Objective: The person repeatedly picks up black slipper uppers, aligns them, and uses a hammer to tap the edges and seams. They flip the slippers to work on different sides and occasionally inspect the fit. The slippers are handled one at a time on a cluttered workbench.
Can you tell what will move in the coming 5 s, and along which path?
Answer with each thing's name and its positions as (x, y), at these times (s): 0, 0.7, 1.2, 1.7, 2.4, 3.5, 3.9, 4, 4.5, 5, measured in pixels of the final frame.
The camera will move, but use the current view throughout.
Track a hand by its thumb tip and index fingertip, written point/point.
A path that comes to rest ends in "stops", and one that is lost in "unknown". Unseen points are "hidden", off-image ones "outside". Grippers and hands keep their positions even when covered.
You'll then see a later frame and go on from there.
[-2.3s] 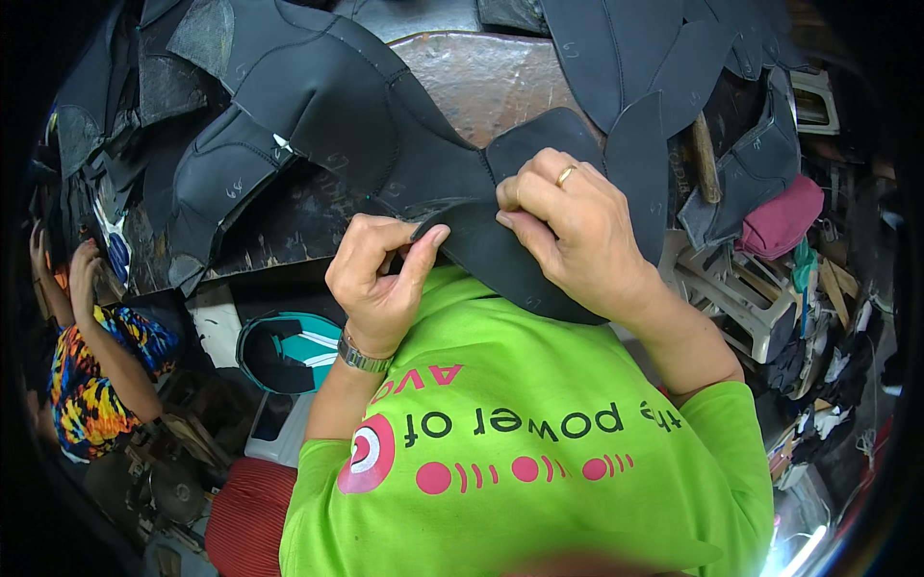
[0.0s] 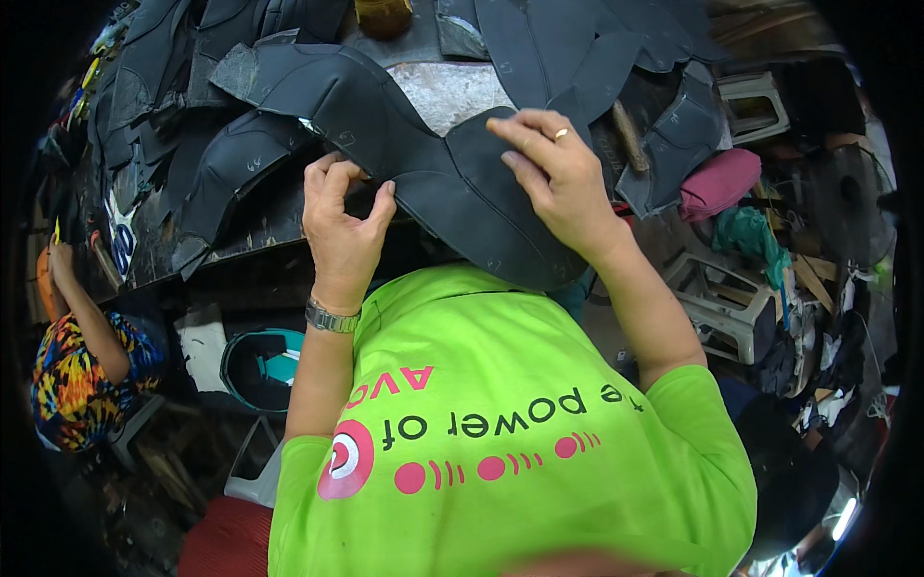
black shoe upper with teal lining: (426, 166) (433, 166) (448, 164) (450, 173) (439, 174) (438, 180) (435, 187) (427, 190) (421, 182) (428, 187)
wooden-handled hammer: (630, 137) (630, 137) (630, 137) (646, 78) (574, 109) (504, 200) (547, 178) (494, 190) (455, 180) (451, 169)
left hand: (385, 185)/(363, 175) (423, 153)/(406, 119) (416, 153)/(402, 103) (419, 151)/(406, 96) (414, 148)/(408, 92) (408, 145)/(393, 104) (407, 149)/(384, 104) (401, 136)/(374, 90) (369, 116)/(355, 97) (363, 126)/(339, 103)
right hand: (505, 160)/(485, 127) (470, 136)/(466, 120) (623, 126)/(635, 114) (654, 97)/(646, 68) (598, 172)/(603, 120) (534, 259)/(534, 203) (539, 250)/(534, 195) (529, 240)/(525, 190) (503, 218)/(496, 167) (516, 205)/(506, 170)

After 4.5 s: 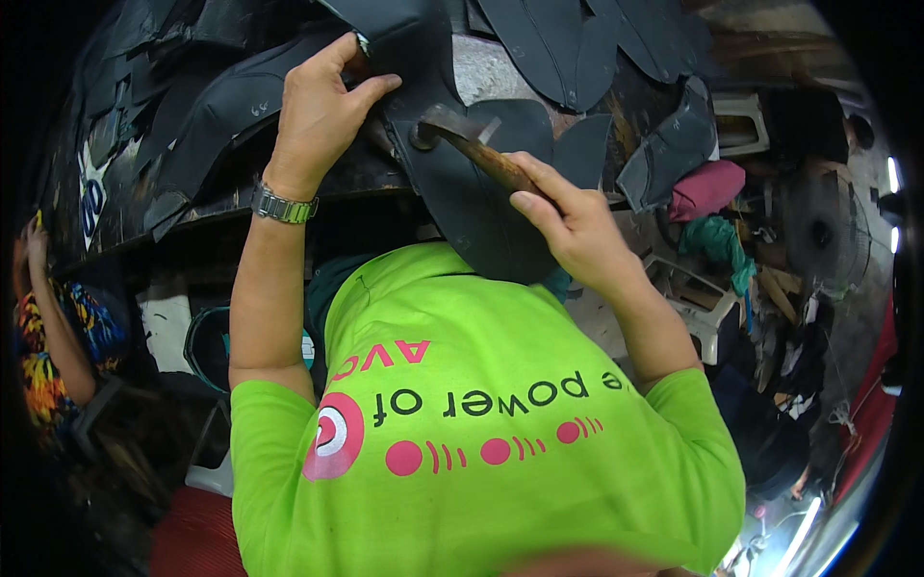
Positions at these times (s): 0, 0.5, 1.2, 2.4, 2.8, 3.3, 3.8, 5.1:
black shoe upper with teal lining: (433, 151) (440, 158) (408, 150) (376, 116) (395, 123) (314, 93) (495, 154) (473, 169)
wooden-handled hammer: (479, 151) (472, 141) (655, 134) stops
left hand: (390, 77)/(377, 55) (382, 85)/(359, 59) (524, 142)/(479, 126) (498, 232)/(467, 209) (514, 254)/(474, 232) (360, 301)/(338, 257) (493, 107)/(446, 102) (475, 119)/(467, 123)
right hand: (526, 195)/(521, 144) (536, 184)/(526, 150) (626, 87)/(636, 56) outside outside (393, 10)/(391, 53) (495, 77)/outside (527, 194)/(528, 152)

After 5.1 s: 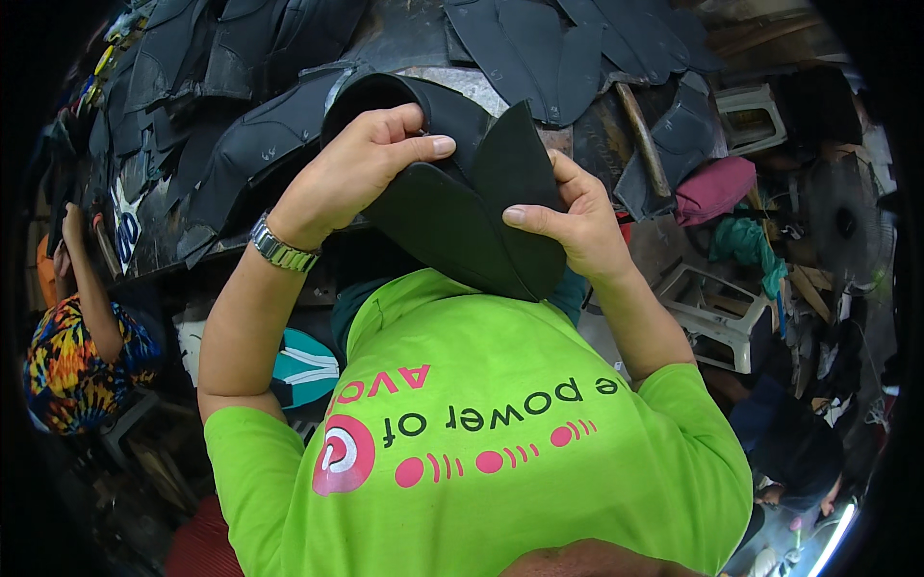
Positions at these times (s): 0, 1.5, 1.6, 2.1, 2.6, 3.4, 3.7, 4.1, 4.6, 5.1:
black shoe upper with teal lining: (455, 195) (451, 200) (451, 202) (445, 199) (449, 183) (440, 185) (442, 183) (443, 181) (436, 181) (434, 183)
left hand: (449, 148)/(446, 153) (452, 160)/(454, 160) (452, 160)/(455, 159) (438, 160)/(428, 169) (455, 197)/(457, 162) (450, 217)/(400, 200) (458, 222)/(443, 192) (446, 219)/(442, 194) (452, 228)/(443, 194) (450, 232)/(443, 195)
right hand: (507, 214)/(508, 173) (494, 212)/(495, 171) (493, 212)/(494, 173) (486, 209)/(493, 178) (489, 211)/(499, 185) (503, 207)/(532, 188) (504, 214)/(517, 188) (504, 197)/(529, 183) (486, 178)/(514, 147) (480, 152)/(466, 129)

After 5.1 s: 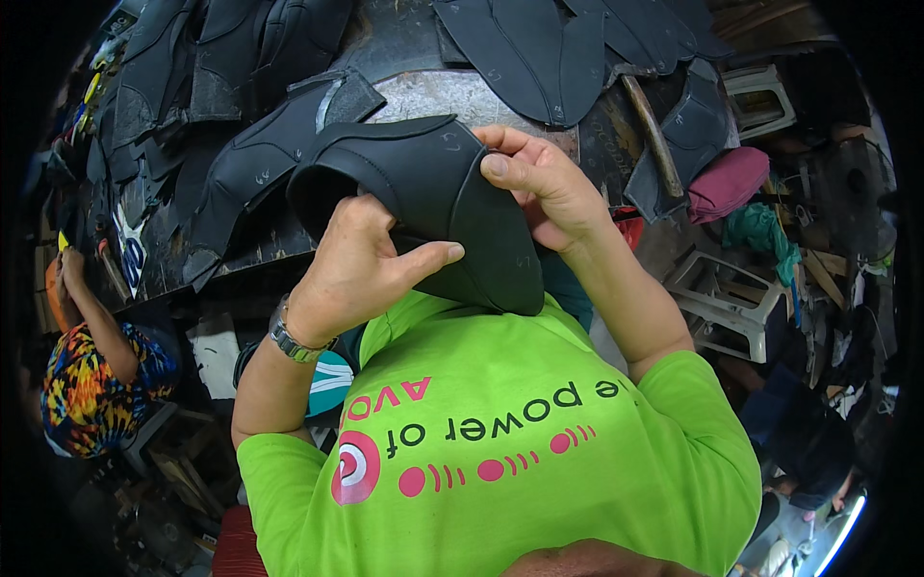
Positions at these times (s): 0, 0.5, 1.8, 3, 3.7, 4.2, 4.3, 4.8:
black shoe upper with teal lining: (433, 199) (433, 205) (423, 195) (418, 194) (424, 194) (419, 194) (416, 196) (371, 198)
left hand: (453, 250)/(444, 211) (459, 253)/(443, 193) (406, 226)/(377, 222) (393, 218)/(378, 208) (397, 212)/(386, 203) (398, 205)/(380, 197) (395, 205)/(379, 188) (353, 286)/(344, 248)
right hand: (479, 165)/(464, 138) (466, 156)/(453, 147) (442, 212)/(441, 208) (439, 227)/(435, 200) (440, 224)/(431, 197) (437, 227)/(423, 192) (436, 230)/(422, 193) (467, 274)/(456, 244)

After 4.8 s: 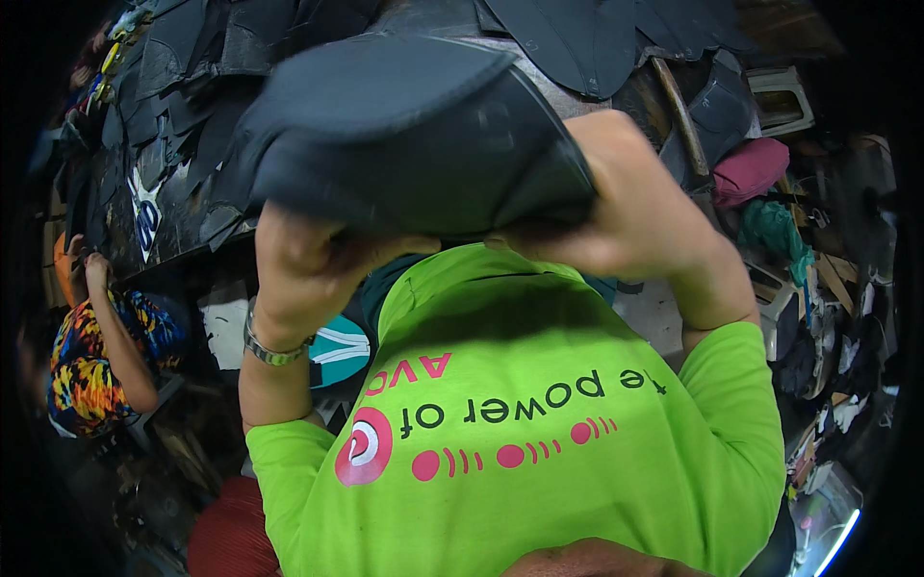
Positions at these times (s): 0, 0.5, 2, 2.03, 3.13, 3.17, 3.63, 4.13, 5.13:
black shoe upper with teal lining: (419, 144) (448, 117) (450, 147) (449, 148) (431, 149) (428, 149) (456, 147) (457, 136) (455, 124)
wooden-handled hammer: (680, 115) (680, 115) (539, 124) (546, 118) (485, 142) (500, 136) (547, 139) (531, 74) (485, 58)
black toe panels with teal lining: (570, 39) (570, 39) (570, 39) (570, 39) (570, 39) (570, 39) (501, 32) (497, 7) outside
left hand: (390, 236)/(384, 196) (436, 173)/(453, 157) (431, 182)/(450, 160) (431, 182)/(451, 160) (360, 194)/(349, 155) (361, 193)/(348, 154) (356, 187)/(349, 151) (347, 188)/(350, 145) (345, 176)/(350, 138)
right hand: (514, 224)/(506, 192) (497, 182)/(481, 146) (530, 144)/(512, 107) (529, 137)/(510, 97) (479, 170)/(449, 126) (486, 164)/(458, 117) (528, 109)/(531, 62) (540, 68)/(529, 28) (479, 50)/(469, 13)

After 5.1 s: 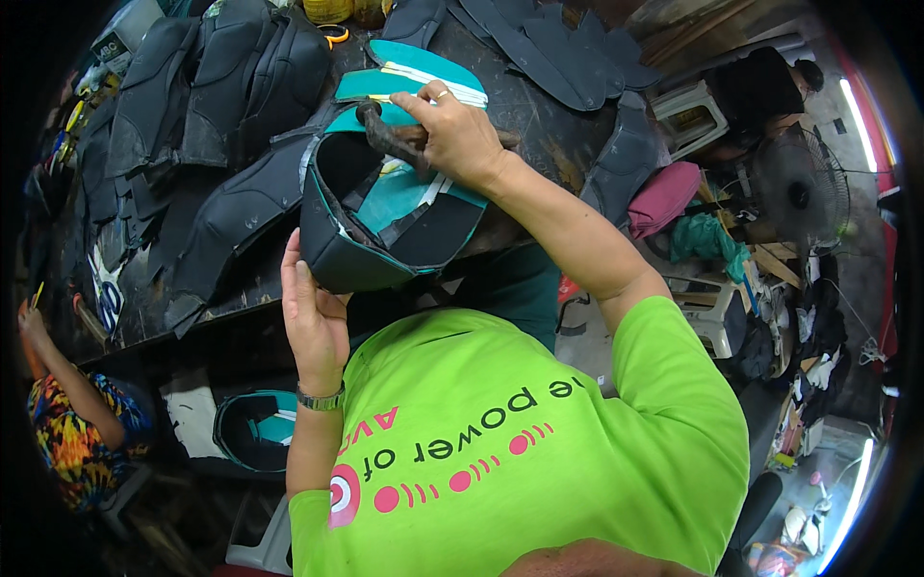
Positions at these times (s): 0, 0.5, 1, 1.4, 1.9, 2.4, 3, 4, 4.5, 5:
black shoe upper with teal lining: (390, 209) (394, 190) (387, 196) (381, 192) (390, 184) (397, 175) (398, 169) (394, 177) (395, 184) (400, 185)
wooden-handled hammer: (411, 141) (470, 121) (553, 99) (415, 192) (439, 227) (439, 227) (439, 227) (429, 197) (450, 189) (477, 194)
black toe panels with teal lining: (416, 84) (487, 57) (416, 114) (416, 114) (464, 73) (457, 68) (547, 56) (551, 77) stops
left hand: (298, 265)/(299, 228) (290, 244)/(293, 206) (281, 206)/(291, 171) (284, 208)/(293, 174) (284, 208)/(295, 172) (285, 209)/(294, 175) (282, 210)/(294, 177) (288, 202)/(304, 173) (291, 197)/(306, 166) (289, 188)/(304, 158)
right hand: (406, 136)/(396, 101) (560, 26)/(566, 23) (515, 114)/(510, 100) (412, 211)/(400, 180) (450, 139)/(458, 111) (492, 95)/(477, 74) (590, 45)/(603, 38) (457, 236)/(436, 190) (474, 228)/(455, 184) (497, 238)/(485, 193)

